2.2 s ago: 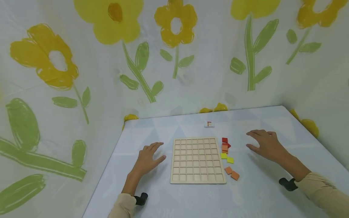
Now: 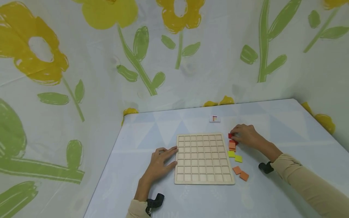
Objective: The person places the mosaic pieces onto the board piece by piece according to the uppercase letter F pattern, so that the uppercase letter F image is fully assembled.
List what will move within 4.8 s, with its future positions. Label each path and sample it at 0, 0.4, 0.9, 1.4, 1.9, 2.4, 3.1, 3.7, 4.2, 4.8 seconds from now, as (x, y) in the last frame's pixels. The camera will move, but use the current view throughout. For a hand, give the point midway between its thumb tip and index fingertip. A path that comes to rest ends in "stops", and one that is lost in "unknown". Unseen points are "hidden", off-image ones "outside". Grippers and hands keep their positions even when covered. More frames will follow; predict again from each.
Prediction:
red square tile: (231, 136) (231, 135) (224, 132) (213, 136) (202, 138) (197, 141) (194, 142) stops
right hand: (231, 137) (231, 137) (224, 135) (212, 139) (202, 141) (196, 143) (193, 145) (193, 145) (207, 141) (227, 140)

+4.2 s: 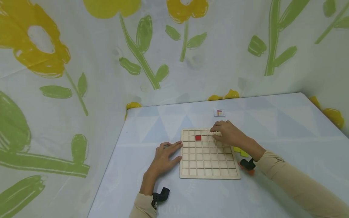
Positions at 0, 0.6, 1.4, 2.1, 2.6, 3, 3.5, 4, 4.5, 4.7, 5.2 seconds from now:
red square tile: hidden hidden (237, 137) (235, 134) (228, 133) (221, 134) (213, 135) (207, 136) (205, 137) stops
right hand: (212, 136) (233, 136) (236, 139) (235, 137) (228, 136) (221, 137) (212, 137) (206, 139) stops

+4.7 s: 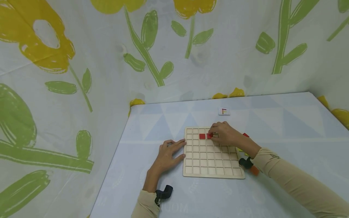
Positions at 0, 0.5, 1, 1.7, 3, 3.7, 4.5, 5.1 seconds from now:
red square tile: hidden hidden hidden hidden (245, 136) (242, 134) (235, 134) (226, 133)
right hand: (210, 138) (209, 138) (213, 137) (229, 136) (246, 139) (243, 137) (235, 137) (226, 136)

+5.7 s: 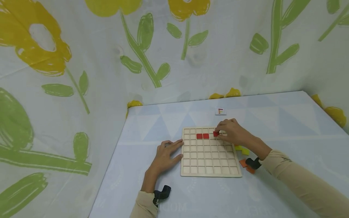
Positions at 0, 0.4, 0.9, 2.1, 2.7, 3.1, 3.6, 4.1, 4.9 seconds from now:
orange square tile: (239, 142) (239, 142) (239, 142) (239, 142) (239, 142) (239, 142) (239, 142) (238, 141) (227, 138)
right hand: (216, 136) (214, 137) (213, 137) (224, 136) (233, 139) (237, 144) (238, 145) (237, 144) (226, 141)

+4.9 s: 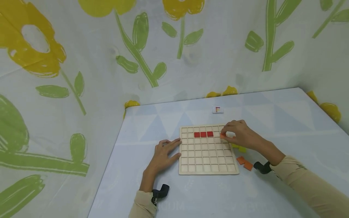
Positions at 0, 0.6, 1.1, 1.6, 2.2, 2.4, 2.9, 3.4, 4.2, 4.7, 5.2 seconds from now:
orange square tile: (223, 136) (213, 136) (209, 136) (203, 137) (199, 139) stops
right hand: (223, 139) (212, 138) (207, 139) (201, 139) (197, 141) (196, 142) (197, 143) (198, 142) (219, 140) (233, 148) (240, 158)

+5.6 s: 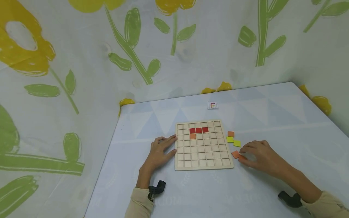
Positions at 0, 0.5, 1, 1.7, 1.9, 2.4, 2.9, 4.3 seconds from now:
orange square tile: (243, 159) (244, 159) (240, 152) (228, 146) (225, 144) (219, 142) (214, 141) (196, 138)
right hand: (239, 160) (242, 162) (239, 156) (227, 149) (223, 148) (218, 145) (213, 144) (195, 142)

